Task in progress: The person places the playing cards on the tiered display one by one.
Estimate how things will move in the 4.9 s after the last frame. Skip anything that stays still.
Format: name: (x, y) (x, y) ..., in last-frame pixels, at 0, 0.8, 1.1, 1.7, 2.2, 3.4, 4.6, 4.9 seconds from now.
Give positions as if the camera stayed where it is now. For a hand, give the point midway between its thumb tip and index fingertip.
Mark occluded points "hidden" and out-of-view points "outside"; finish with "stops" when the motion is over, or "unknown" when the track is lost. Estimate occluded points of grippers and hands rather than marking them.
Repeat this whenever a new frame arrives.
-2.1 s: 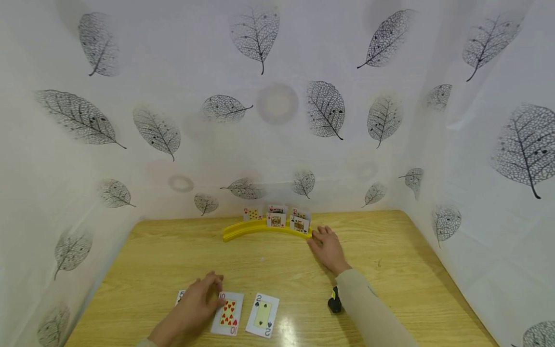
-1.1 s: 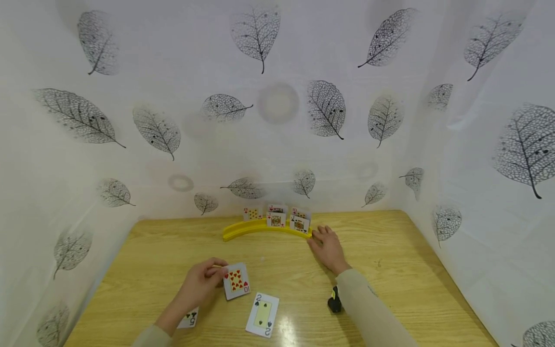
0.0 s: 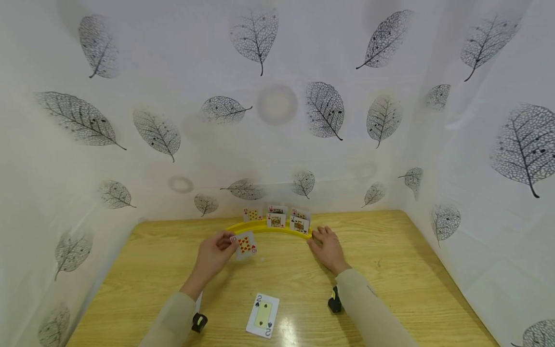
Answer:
ten of hearts playing card: (244, 245) (247, 232) (248, 230) (252, 223) stops
left hand: (237, 242) (241, 228) (242, 225) (247, 221) (248, 221) (248, 223) (243, 228) (251, 245)

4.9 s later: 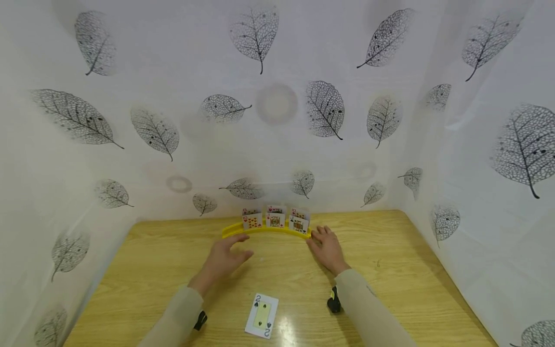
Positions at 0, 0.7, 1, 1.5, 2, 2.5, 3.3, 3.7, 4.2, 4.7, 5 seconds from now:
left hand: (250, 245) (254, 289) (257, 297) stops

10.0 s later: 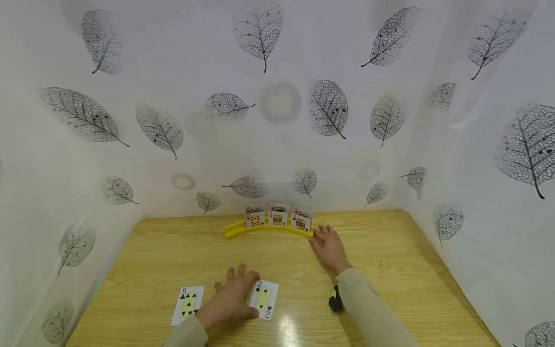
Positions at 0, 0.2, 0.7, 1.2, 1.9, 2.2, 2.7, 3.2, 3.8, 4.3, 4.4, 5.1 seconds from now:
two of spades playing card: (264, 300) (264, 300) (264, 293) (265, 296) (257, 268) (249, 256) (236, 239) (230, 225) (229, 217) stops
left hand: (259, 297) (259, 298) (260, 292) (257, 292) (251, 269) (242, 255) (229, 239) (222, 225) (221, 217) (224, 216) stops

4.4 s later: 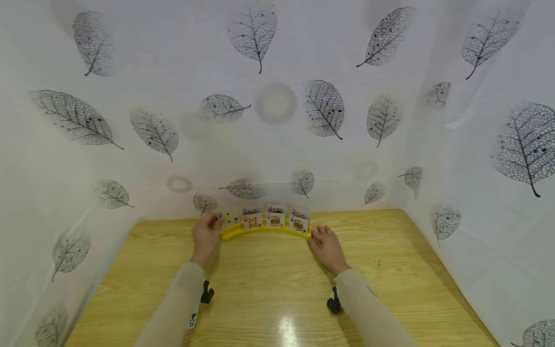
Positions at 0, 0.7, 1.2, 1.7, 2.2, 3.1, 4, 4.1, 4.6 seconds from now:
five of clubs playing card: (193, 317) (193, 317) (193, 317) (193, 317) (193, 317) (193, 317) (193, 317) (193, 317) (179, 312)
left hand: (221, 218) (224, 220) (224, 219) (222, 221) (218, 234) (207, 265) (187, 302) stops

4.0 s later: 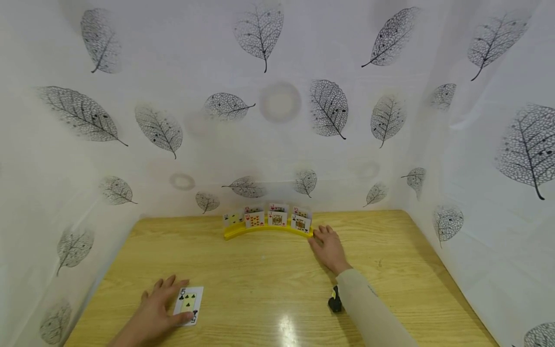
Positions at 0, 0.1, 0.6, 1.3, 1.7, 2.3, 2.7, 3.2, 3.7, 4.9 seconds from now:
five of clubs playing card: (187, 306) (187, 306) (188, 305) (191, 303) (191, 303) (191, 302) (190, 298) (196, 289) (207, 266) (229, 233)
left hand: (189, 299) (189, 299) (188, 300) (188, 300) (188, 299) (187, 297) (185, 290) (189, 281) (201, 263) (221, 233)

